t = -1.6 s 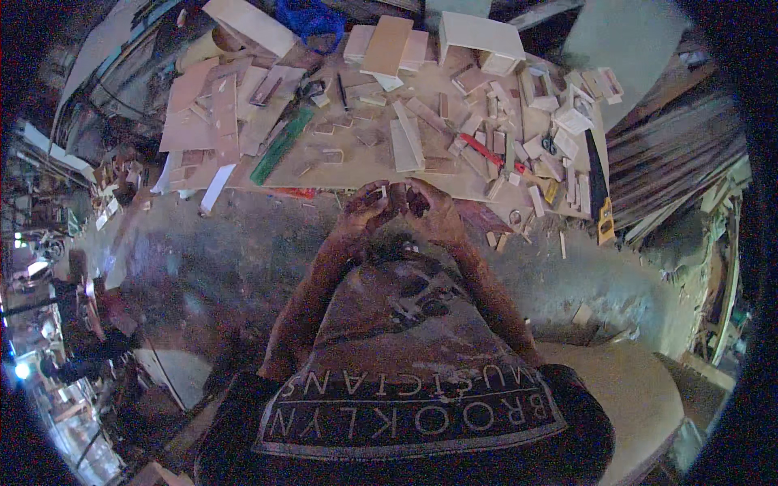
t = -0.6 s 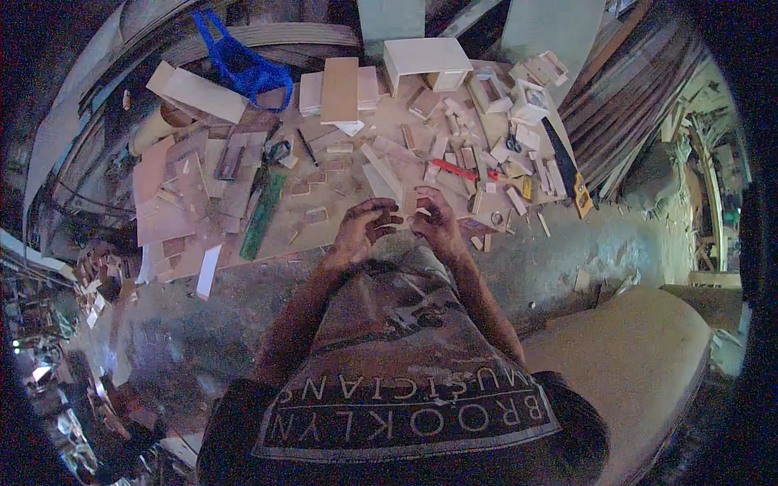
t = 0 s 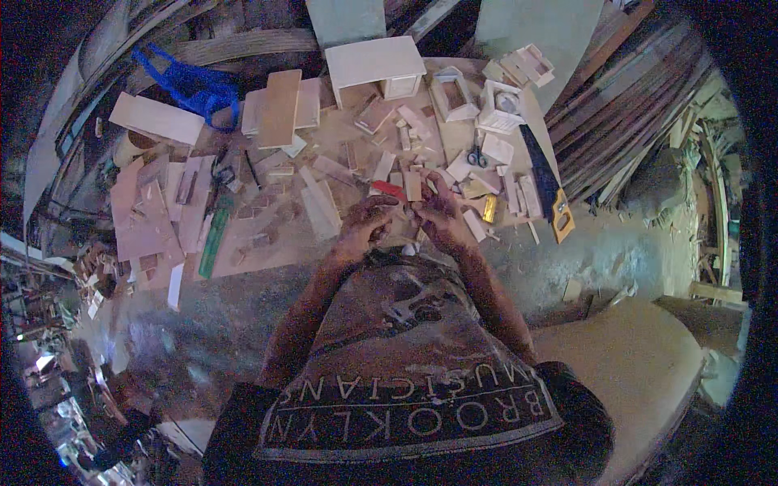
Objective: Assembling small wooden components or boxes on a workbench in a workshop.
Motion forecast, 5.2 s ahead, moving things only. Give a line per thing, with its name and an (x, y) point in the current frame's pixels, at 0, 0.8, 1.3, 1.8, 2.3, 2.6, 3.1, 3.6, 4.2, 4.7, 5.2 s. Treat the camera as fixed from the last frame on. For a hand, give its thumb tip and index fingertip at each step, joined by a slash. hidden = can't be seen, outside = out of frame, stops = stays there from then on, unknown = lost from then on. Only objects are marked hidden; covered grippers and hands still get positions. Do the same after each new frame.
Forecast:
small dark wooden block with pale edge: (413, 187) (430, 145) (410, 145) (394, 150) (394, 147) (404, 142) (409, 149) (414, 154) (419, 159) (392, 174) (333, 201)
left hand: (390, 214)/(392, 203) (427, 155)/(420, 151) (419, 150)/(410, 143) (405, 152)/(399, 152) (401, 151)/(393, 146) (411, 150)/(404, 144) (411, 157)/(405, 146) (417, 162)/(412, 151) (416, 174)/(410, 162) (392, 185)/(384, 179) (324, 210)/(329, 209)
right hand: (416, 208)/(422, 176) (448, 170)/(449, 137) (518, 123)/(511, 110) (498, 118)/(499, 119) (477, 167)/(470, 154) (445, 186)/(440, 173) (457, 196)/(451, 185) (465, 191)/(456, 180) (468, 193)/(467, 181) (439, 225)/(431, 214) (350, 203)/(347, 182)

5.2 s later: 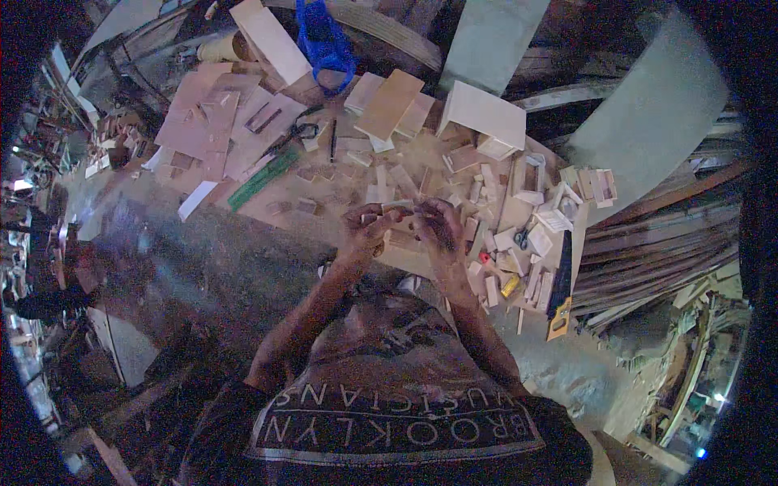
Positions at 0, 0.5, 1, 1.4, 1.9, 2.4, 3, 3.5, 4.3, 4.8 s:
small dark wooden block with pale edge: (406, 213) (383, 224) (340, 235) (330, 232) (337, 234) (351, 226) (369, 259) (372, 247) (295, 276) (332, 262)
small thin brown wooden piece: (344, 198) (344, 198) (318, 231) (319, 238) hidden hidden hidden hidden (312, 262) (341, 252)
left hand: (396, 215)/(397, 217) (314, 218)/(329, 214) (306, 227)/(307, 221) (300, 229)/(299, 222) (277, 283)/(276, 281) (298, 320)/(296, 314) (336, 281)/(335, 273) (367, 256)/(368, 250) (281, 272)/(280, 263) (298, 259)/(306, 243)
right hand: (421, 222)/(426, 204) (387, 226)/(392, 214) (338, 241)/(339, 227) (328, 238)/(329, 224) (341, 250)/(345, 230) (346, 242)/(349, 228) (360, 264)/(364, 255) (371, 256)/(376, 245) (294, 287)/(301, 270) (326, 269)/(339, 251)

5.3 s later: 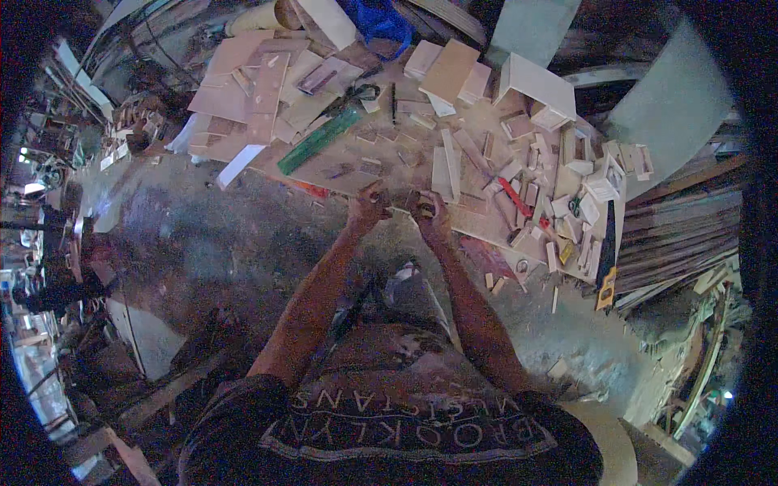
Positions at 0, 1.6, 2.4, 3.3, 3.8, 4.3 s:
small dark wooden block with pale edge: (416, 203) (401, 196) (405, 196) (399, 199) (410, 203) (406, 194)
small thin brown wooden piece: (387, 200) (388, 199) (391, 197) (387, 197) (363, 192) (356, 186)
left hand: (388, 197)/(385, 184) (385, 205)/(389, 188) (397, 212)/(386, 182) (394, 209)/(388, 182) (362, 200)/(366, 179) (352, 190)/(355, 168)
right hand: (410, 208)/(421, 191) (399, 200)/(407, 183) (404, 207)/(413, 177) (411, 202)/(406, 177) (413, 213)/(420, 189) (405, 199)/(414, 182)

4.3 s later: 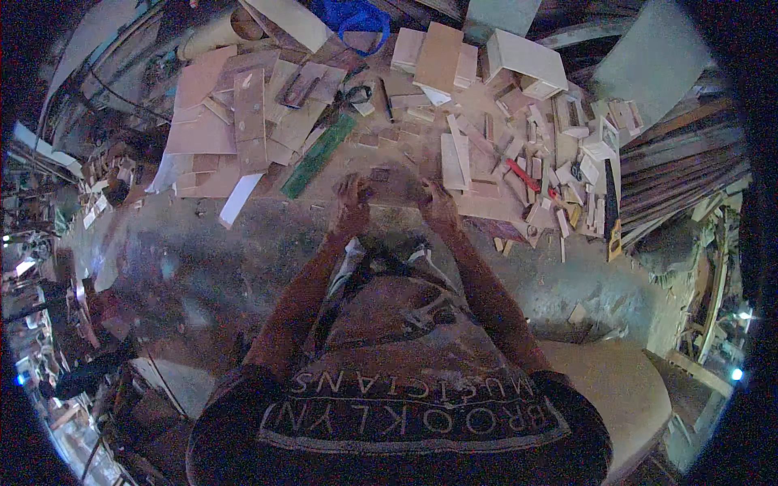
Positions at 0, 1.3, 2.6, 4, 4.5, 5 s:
small dark wooden block with pale edge: (417, 192) (386, 176) (387, 172) (389, 173) (391, 175) (384, 172)
left hand: (362, 197)/(361, 176) (369, 183)/(379, 154) (378, 177)/(380, 151) stops
right hand: (418, 196)/(423, 178) (396, 185)/(394, 155) (396, 185)/(398, 155) (397, 184)/(399, 157) (394, 185)/(394, 160) (393, 189)/(394, 160)

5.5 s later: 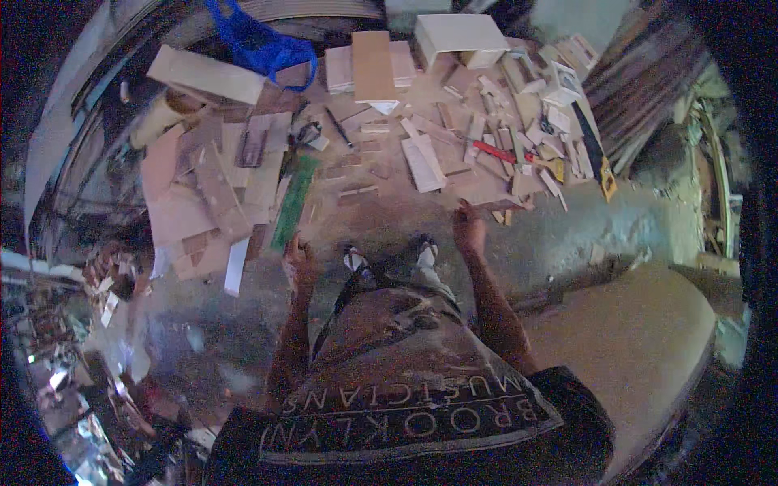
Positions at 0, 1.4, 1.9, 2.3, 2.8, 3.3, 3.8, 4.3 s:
left hand: (305, 245)/(298, 232) (347, 212)/(329, 184) (351, 216)/(333, 187) (352, 207)/(341, 186) (352, 204)/(340, 186) (321, 193)/(318, 185) (312, 187)/(318, 173) (348, 233)/(350, 219)
right hand: (451, 214)/(454, 200) (468, 219)/(479, 190) (380, 203)/(374, 172) (379, 200)/(369, 167) (381, 197)/(370, 168) (388, 162)/(382, 145) (373, 160)/(361, 147) (372, 160)/(371, 148)

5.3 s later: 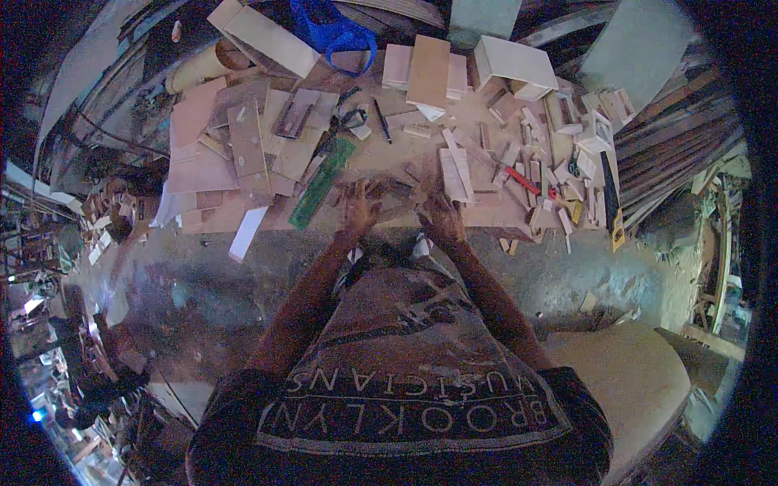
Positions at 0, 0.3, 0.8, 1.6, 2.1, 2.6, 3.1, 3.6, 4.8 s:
left hand: (381, 202)/(364, 177) (385, 197)/(369, 169) (361, 194)/(369, 164) (365, 190)/(373, 171) (368, 187)/(381, 169) (373, 186)/(387, 168) (369, 189)/(382, 163) (382, 190)/(375, 171) (399, 179)/(404, 171)
right hand: (422, 221)/(423, 201) (422, 205)/(429, 180) (410, 192)/(408, 169) (402, 194)/(399, 164) (410, 193)/(403, 163) (414, 189)/(404, 163) (413, 189)/(406, 162) (406, 185)/(408, 158) (414, 180)/(418, 170)

